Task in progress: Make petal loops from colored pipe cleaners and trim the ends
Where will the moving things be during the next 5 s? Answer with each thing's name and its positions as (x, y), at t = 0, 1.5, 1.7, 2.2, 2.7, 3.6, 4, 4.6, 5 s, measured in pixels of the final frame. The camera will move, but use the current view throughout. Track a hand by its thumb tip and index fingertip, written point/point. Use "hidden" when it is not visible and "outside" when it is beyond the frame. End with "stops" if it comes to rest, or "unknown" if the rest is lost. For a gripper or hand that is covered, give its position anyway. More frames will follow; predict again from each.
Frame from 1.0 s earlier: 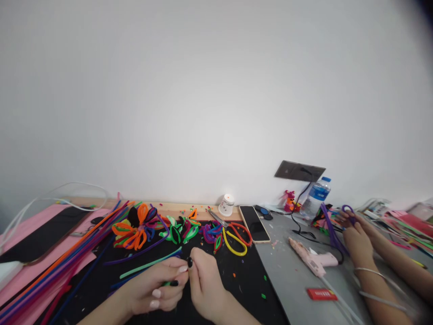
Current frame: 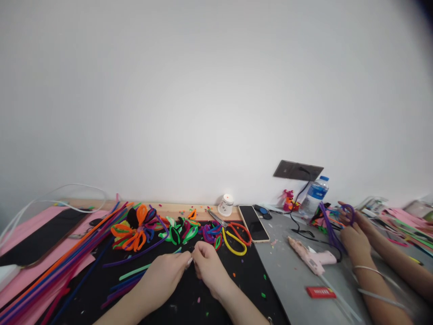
green, red and black pipe cleaner loop: (189, 262) (183, 266) (185, 258) (189, 256) (188, 261) (187, 259) (181, 265) (183, 251) (184, 248)
left hand: (186, 261)/(185, 275) (192, 252)/(191, 268) (195, 262)/(194, 261) (187, 258)/(194, 260) (192, 254)/(186, 277) (192, 252)/(187, 273) (193, 251)/(188, 268) (187, 240)/(192, 249) (187, 239)/(190, 251)
right hand: (193, 252)/(198, 259) (195, 248)/(197, 261) (198, 247)/(203, 258) (196, 246)/(201, 261) (196, 248)/(199, 262) (194, 250)/(196, 261) (193, 248)/(197, 262) (234, 236)/(230, 227) (229, 227)/(227, 224)

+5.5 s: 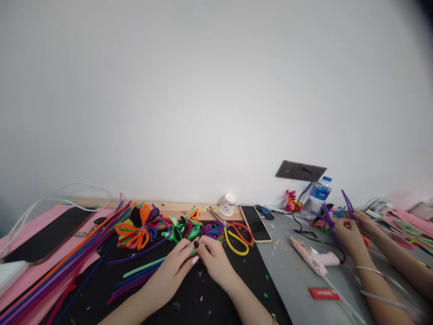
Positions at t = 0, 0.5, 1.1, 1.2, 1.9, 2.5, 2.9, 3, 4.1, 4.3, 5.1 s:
left hand: (197, 257)/(202, 258) (196, 252)/(192, 265) (197, 256)/(190, 271) (197, 256)/(189, 272) (190, 257)/(192, 268) (188, 259)/(189, 270) (188, 258)/(189, 269) (186, 258)/(189, 267) (196, 252)/(187, 271) (195, 252)/(189, 270) (191, 258)/(193, 268)
right hand: (197, 243)/(200, 257) (201, 238)/(201, 256) (194, 248)/(201, 259) (193, 248)/(203, 260) (195, 246)/(200, 263) (198, 254)/(202, 261) (198, 253)/(202, 261) (197, 252)/(200, 261) (197, 249)/(201, 263) (198, 251)/(202, 265) (200, 248)/(206, 260)

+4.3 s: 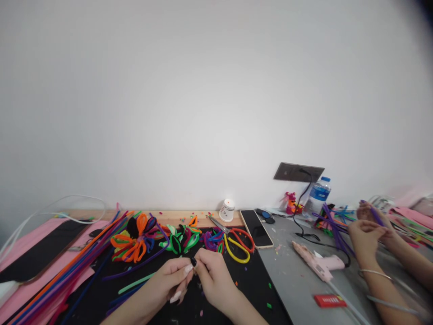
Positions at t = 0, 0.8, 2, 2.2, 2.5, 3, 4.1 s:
green, red and black pipe cleaner loop: (189, 268) (191, 264) (180, 292) (179, 292) (178, 300) (181, 286) (190, 267)
left hand: (193, 262)/(187, 281) (189, 269)/(191, 279) (194, 273)/(189, 285) (193, 274)/(186, 285) (189, 282)/(180, 298) (193, 267)/(191, 280) (189, 267)/(192, 275)
right hand: (196, 261)/(201, 276) (198, 257)/(205, 270) (194, 266)/(202, 275) (194, 266)/(203, 277) (191, 273)/(200, 286) (196, 259)/(200, 274) (197, 259)/(202, 268)

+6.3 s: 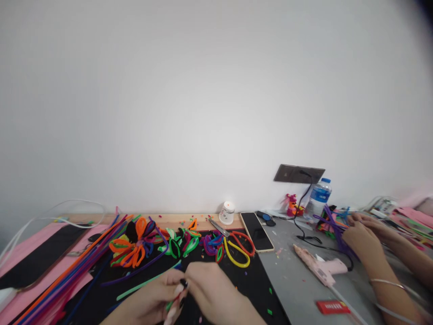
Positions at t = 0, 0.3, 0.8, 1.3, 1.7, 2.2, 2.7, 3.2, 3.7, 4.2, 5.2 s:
green, red and black pipe cleaner loop: (175, 300) (181, 264) (183, 256) (174, 255) (173, 255) (173, 254) (174, 256) (175, 266) (190, 260) (193, 268) (193, 267)
scissors with yellow and red handles: (231, 239) (230, 239) (233, 232) (216, 247) (197, 263) (197, 261) (204, 254) (229, 235) (231, 239) stops
left hand: (184, 287)/(183, 300) (189, 256)/(191, 262) (188, 255)/(191, 262) (177, 250)/(179, 253) (178, 250)/(177, 256) (179, 250)/(178, 258) (180, 250)/(180, 256) (181, 250)/(183, 251) (189, 256)/(185, 263) (200, 272)/(189, 290) (198, 267)/(184, 288)
right hand: (192, 278)/(192, 292) (239, 240)/(233, 238) (242, 243)/(239, 239) unknown

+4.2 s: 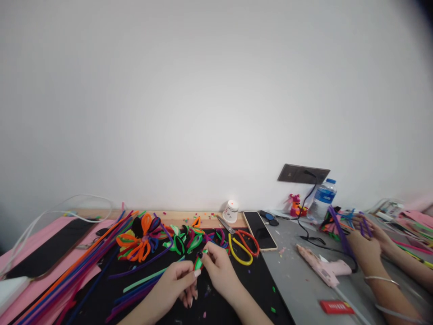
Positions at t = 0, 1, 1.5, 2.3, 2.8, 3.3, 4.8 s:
green, red and black pipe cleaner loop: (198, 265) (198, 263) (198, 260) (194, 263) (193, 261) (202, 249) (216, 237)
mint green and blue pipe cleaner bunch: (147, 280) (147, 280) (147, 280) (147, 280) (147, 280) (147, 280) (190, 270)
left hand: (204, 269)/(194, 285) (203, 264)/(189, 283) (200, 262)/(186, 281) (191, 260)/(180, 276) (189, 256)/(176, 272) (182, 249)/(172, 267) (189, 268)/(192, 270)
right hand: (203, 255)/(207, 264) (200, 252)/(205, 267) (197, 257)/(203, 273) (200, 258)/(198, 273) (203, 255)/(204, 269) (214, 247)/(216, 262) (198, 263)/(196, 269)

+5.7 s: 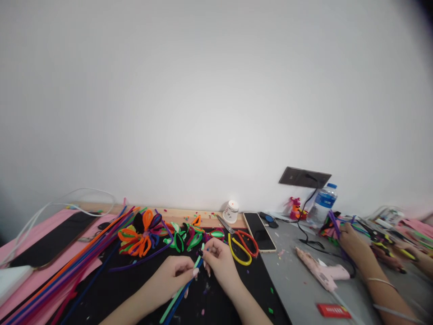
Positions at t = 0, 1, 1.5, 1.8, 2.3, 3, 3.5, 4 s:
mint green and blue pipe cleaner bunch: (181, 291) (184, 290) (178, 301) (179, 302) (180, 304) (163, 295) (169, 306) (174, 309)
left hand: (200, 269)/(192, 281) (199, 278)/(182, 289) (201, 273)/(194, 288) (203, 272)/(200, 287) (203, 273)/(195, 291) (197, 267)/(192, 283) (200, 274)/(193, 293) (200, 277)/(194, 293)
right hand: (199, 250)/(206, 254) (199, 254)/(203, 256) (197, 257)/(203, 261) (193, 262)/(200, 263) (193, 263)/(200, 265) (198, 261)/(201, 274) (196, 265)/(199, 276) (196, 266)/(201, 279)

